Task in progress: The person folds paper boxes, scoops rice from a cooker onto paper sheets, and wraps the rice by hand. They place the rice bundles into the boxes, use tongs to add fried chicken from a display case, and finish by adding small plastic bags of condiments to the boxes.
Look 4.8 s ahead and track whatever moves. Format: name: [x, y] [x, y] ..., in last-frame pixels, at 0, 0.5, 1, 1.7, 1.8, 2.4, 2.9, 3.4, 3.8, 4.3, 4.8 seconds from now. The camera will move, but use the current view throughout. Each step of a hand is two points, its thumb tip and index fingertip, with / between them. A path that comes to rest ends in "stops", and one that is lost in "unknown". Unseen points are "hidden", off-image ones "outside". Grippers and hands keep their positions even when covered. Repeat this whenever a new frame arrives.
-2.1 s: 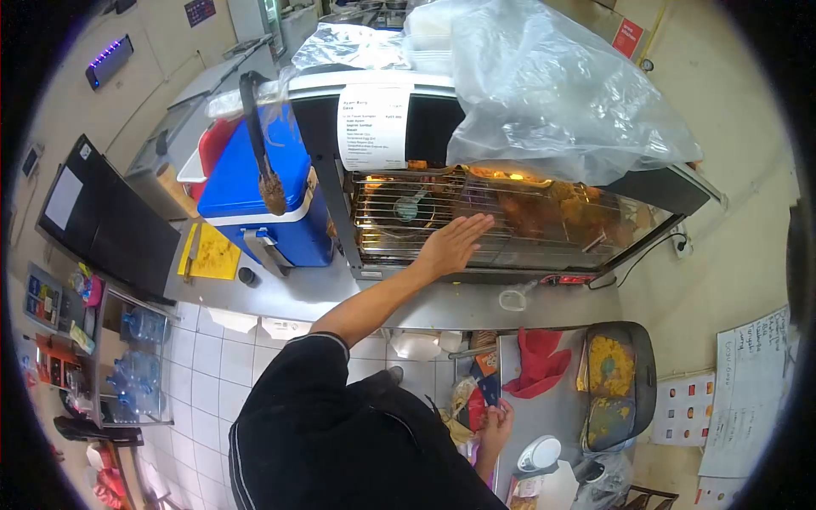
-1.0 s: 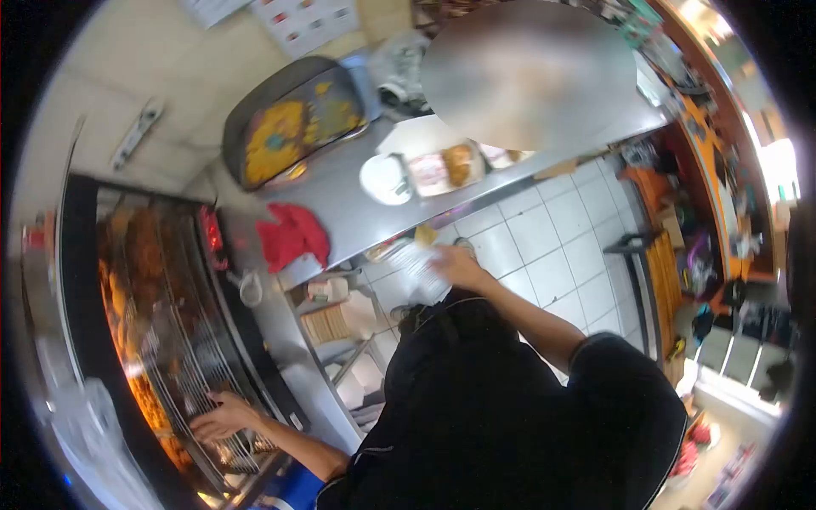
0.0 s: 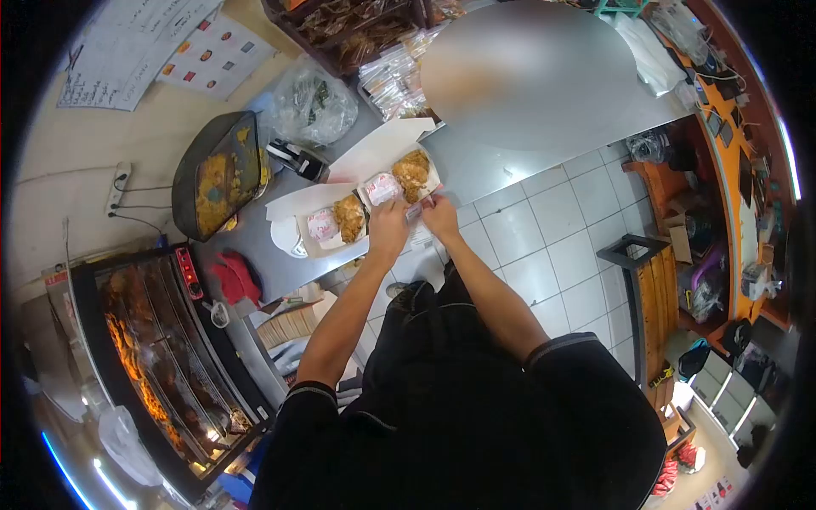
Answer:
small bag of green sauce: hidden hidden hidden hidden hidden hidden hidden hidden hidden [278, 253] [312, 309]
left hand: [403, 212]/[406, 208] [404, 214]/[403, 205] [396, 277]/[401, 275] [416, 308]/[432, 313] [448, 311]/[456, 306] [465, 267]/[482, 258] [326, 306]/[344, 291] [283, 311]/[291, 304] [277, 295]/[284, 290] [302, 243]/[295, 230] [314, 304]/[321, 301]
right hand: [425, 201]/[428, 203] [444, 214]/[454, 210] [401, 280]/[382, 289] [419, 313]/[405, 326] [449, 297]/[433, 306] [480, 264]/[466, 269] [375, 267]/[368, 262] [314, 108]/[321, 99] [324, 97]/[329, 92] [269, 238]/[262, 232] [327, 108]/[329, 106]

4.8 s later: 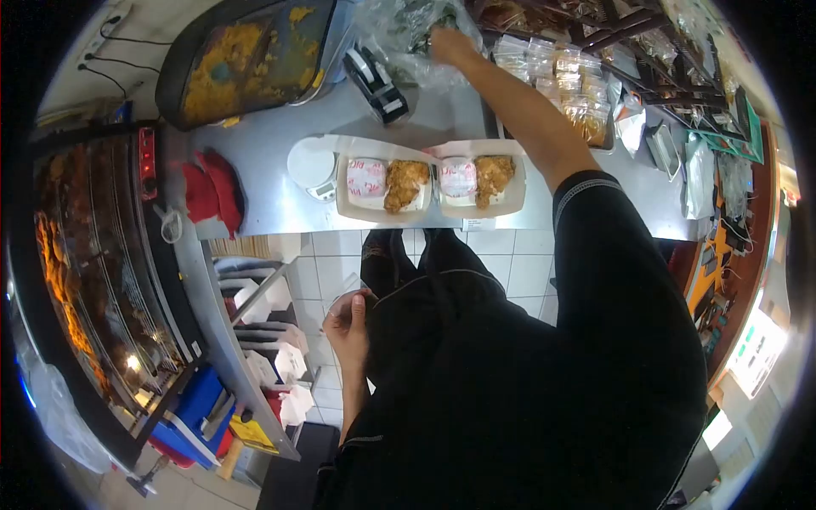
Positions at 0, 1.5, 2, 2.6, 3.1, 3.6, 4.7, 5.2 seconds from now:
small bag of green sauce: [353, 301] [420, 287] [350, 296] [395, 283] [442, 248] [369, 156] [366, 164] [366, 164]
small bag of green sauce: hidden [453, 283] [474, 244] [484, 159] [484, 159] [484, 159] [485, 167] [457, 168]
left hand: [360, 297]/[366, 293] [427, 293]/[427, 273] [349, 304]/[349, 295] [394, 293]/[394, 282] [387, 213]/[366, 194] [371, 193]/[349, 171] [466, 200]/[470, 166] [463, 212]/[476, 188]
right hand: [437, 47]/[437, 45] [467, 275]/[474, 274] [484, 250]/[484, 249] [475, 248]/[486, 222] [450, 261]/[452, 251] [376, 170]/[379, 158] [503, 162]/[508, 161] [478, 168]/[478, 162]

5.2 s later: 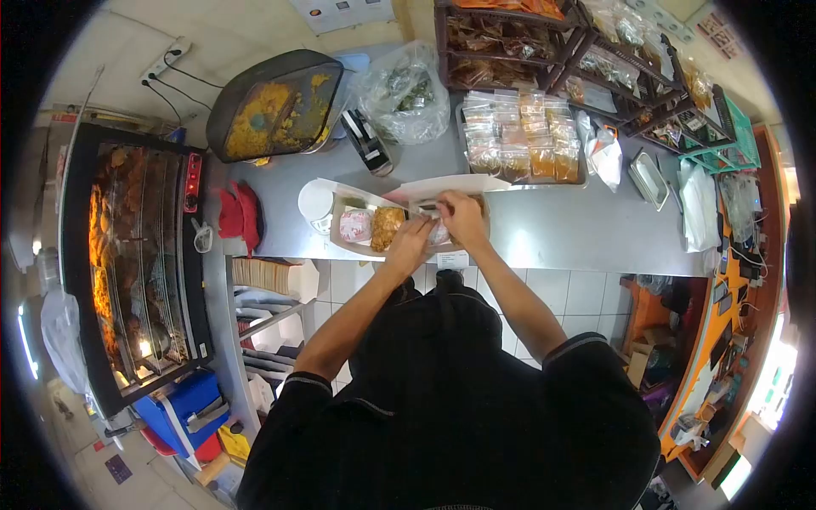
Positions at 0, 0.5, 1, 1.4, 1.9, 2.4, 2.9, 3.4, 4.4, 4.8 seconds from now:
small zip bag of orange-brown sambal: hidden hidden hidden hidden [583, 92] [616, 134] [658, 168] [757, 276] [653, 167] [628, 175]
small zip bag of orange-brown sambal: hidden hidden hidden hidden hidden hidden hidden hidden [676, 209] [644, 207]
left hand: [428, 243]/[436, 220] [435, 263]/[433, 245] [428, 263]/[430, 256] [516, 265]/[517, 258] [538, 256]/[537, 253] [603, 162]/[588, 130] [649, 157]/[643, 155] [758, 278]/[753, 277] [645, 153]/[643, 153] [619, 159]/[621, 156]
right hand: [440, 204]/[441, 199] [491, 236]/[497, 213] [550, 223]/[569, 201] [582, 102]/[582, 97] [585, 90]/[586, 84] [629, 127]/[630, 123] [674, 162]/[676, 160] [771, 282]/[769, 275] [665, 170]/[665, 160] [632, 166]/[631, 166]

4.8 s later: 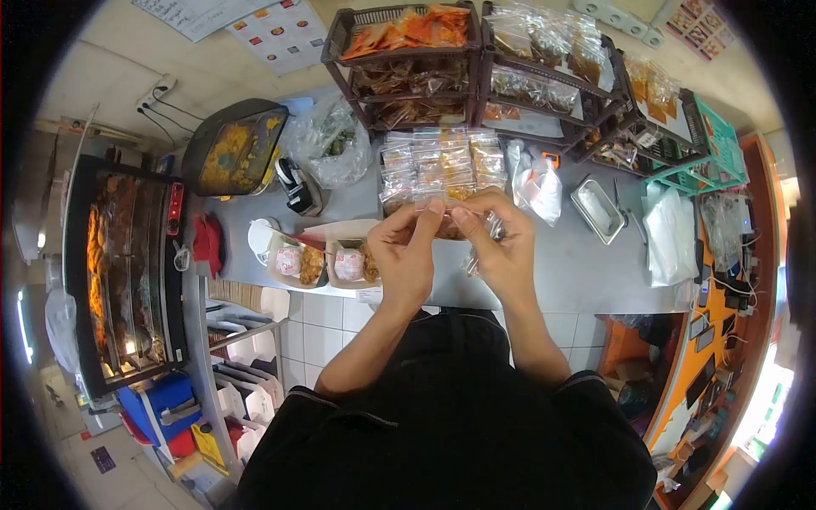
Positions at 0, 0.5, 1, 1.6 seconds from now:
small zip bag of orange-brown sambal: [451, 223] [373, 246] [256, 256] [273, 243]
small zip bag of orange-brown sambal: [474, 259] [412, 271] [341, 313] [307, 350]
left hand: [435, 207]/[446, 202] [369, 242]/[371, 232] [259, 253]/[261, 249] [267, 237]/[263, 230]
right hand: [456, 213]/[459, 212] [385, 231]/[386, 225] [332, 277]/[344, 261] [310, 320]/[331, 309]

